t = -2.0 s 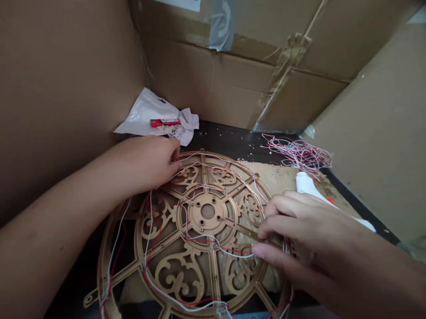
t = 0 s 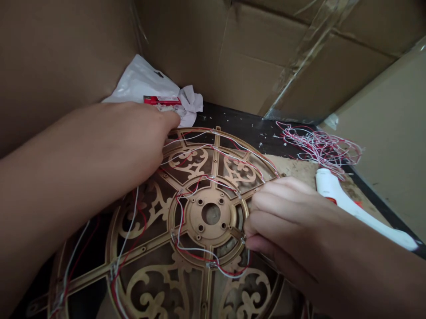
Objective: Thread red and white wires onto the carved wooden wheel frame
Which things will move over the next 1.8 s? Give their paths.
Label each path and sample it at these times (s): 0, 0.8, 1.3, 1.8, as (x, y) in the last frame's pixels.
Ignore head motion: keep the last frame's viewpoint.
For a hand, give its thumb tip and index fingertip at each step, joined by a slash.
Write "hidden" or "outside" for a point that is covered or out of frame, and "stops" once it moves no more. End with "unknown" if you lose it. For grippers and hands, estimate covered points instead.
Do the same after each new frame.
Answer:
left hand: (152, 141)/(163, 138) (150, 140)/(165, 129) (158, 142)/(166, 144) (157, 144)/(167, 144)
right hand: (249, 228)/(266, 262) (244, 229)/(265, 245) (245, 221)/(248, 227) (240, 225)/(243, 236)

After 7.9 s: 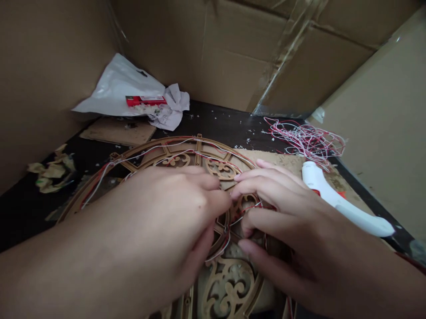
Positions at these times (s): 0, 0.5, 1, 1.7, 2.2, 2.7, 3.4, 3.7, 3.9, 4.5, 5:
carved wooden wheel frame: (198, 215) (195, 217) (194, 215) (192, 214) stops
red and white wire pair: (230, 227) (230, 223) (231, 218) (232, 217) (227, 223) (227, 223) (226, 223) (227, 221) (228, 219) (227, 223) (226, 223)
left hand: (214, 211)/(219, 220) (214, 220)/(226, 230) (210, 212)/(233, 222) (213, 216)/(229, 207) (210, 215)/(228, 199) (207, 218)/(226, 203) (205, 219)/(223, 200) (205, 216)/(220, 204) (201, 220)/(217, 205) (204, 216)/(221, 200) (202, 219)/(217, 203)
right hand: (244, 236)/(252, 250) (243, 232)/(240, 242) (246, 225)/(246, 237) (248, 227)/(247, 242) (239, 223)/(230, 226) (235, 225)/(229, 233) (236, 223)/(230, 230) (237, 224)/(232, 235) (240, 225)/(232, 236) (239, 225)/(232, 238) (237, 225)/(236, 238)

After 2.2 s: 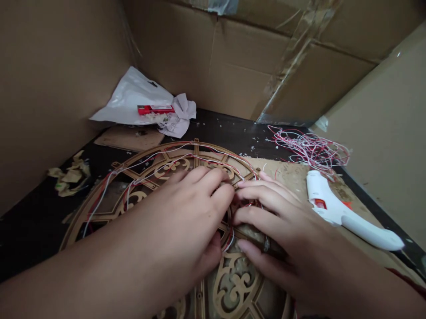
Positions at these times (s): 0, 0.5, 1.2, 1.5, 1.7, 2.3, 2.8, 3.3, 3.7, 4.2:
left hand: (217, 222)/(234, 206) (213, 224)/(232, 210) (212, 225)/(229, 208) (211, 223)/(226, 211) (208, 227)/(223, 212) (211, 223)/(227, 207) (209, 226)/(223, 209) (210, 226)/(224, 211) (210, 224)/(224, 208) (212, 223)/(224, 208)
right hand: (245, 231)/(237, 233) (241, 232)/(235, 241) (242, 231)/(236, 237) (243, 232)/(238, 242) (246, 233)/(238, 243) (245, 233)/(238, 246) (243, 233)/(242, 245) (248, 234)/(239, 249) (230, 236)/(224, 233) (243, 234)/(241, 247)

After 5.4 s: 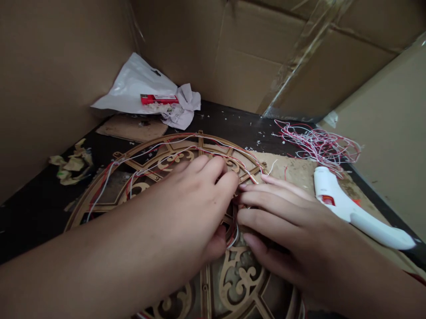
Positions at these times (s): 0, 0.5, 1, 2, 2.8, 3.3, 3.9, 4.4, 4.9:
red and white wire pair: (238, 224) (246, 210) (247, 209) (243, 210) (241, 210) (238, 214) (239, 216) stops
left hand: (217, 218)/(229, 203) (234, 228)/(231, 209) (223, 217)/(234, 212) (225, 211)/(230, 211) (225, 208)/(229, 210) (224, 210)/(226, 209) (225, 209)/(225, 209) (219, 212)/(221, 207) (224, 200)/(219, 209)
right hand: (248, 227)/(242, 240) (248, 227)/(243, 237) (246, 227)/(239, 235) (245, 227)/(238, 235) (246, 227)/(241, 237) (247, 237)/(238, 242) (271, 210)/(258, 211) (266, 210)/(253, 214) (355, 213)/(349, 201)

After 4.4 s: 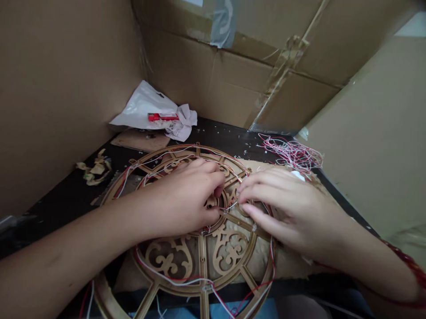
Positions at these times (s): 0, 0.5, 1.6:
white hot glue gun: (299, 176) (311, 202) hidden
left hand: (213, 205)/(215, 202) (217, 196)/(213, 204) (216, 203)/(212, 206)
right hand: (247, 199)/(239, 204) (317, 205)/(313, 196) unknown

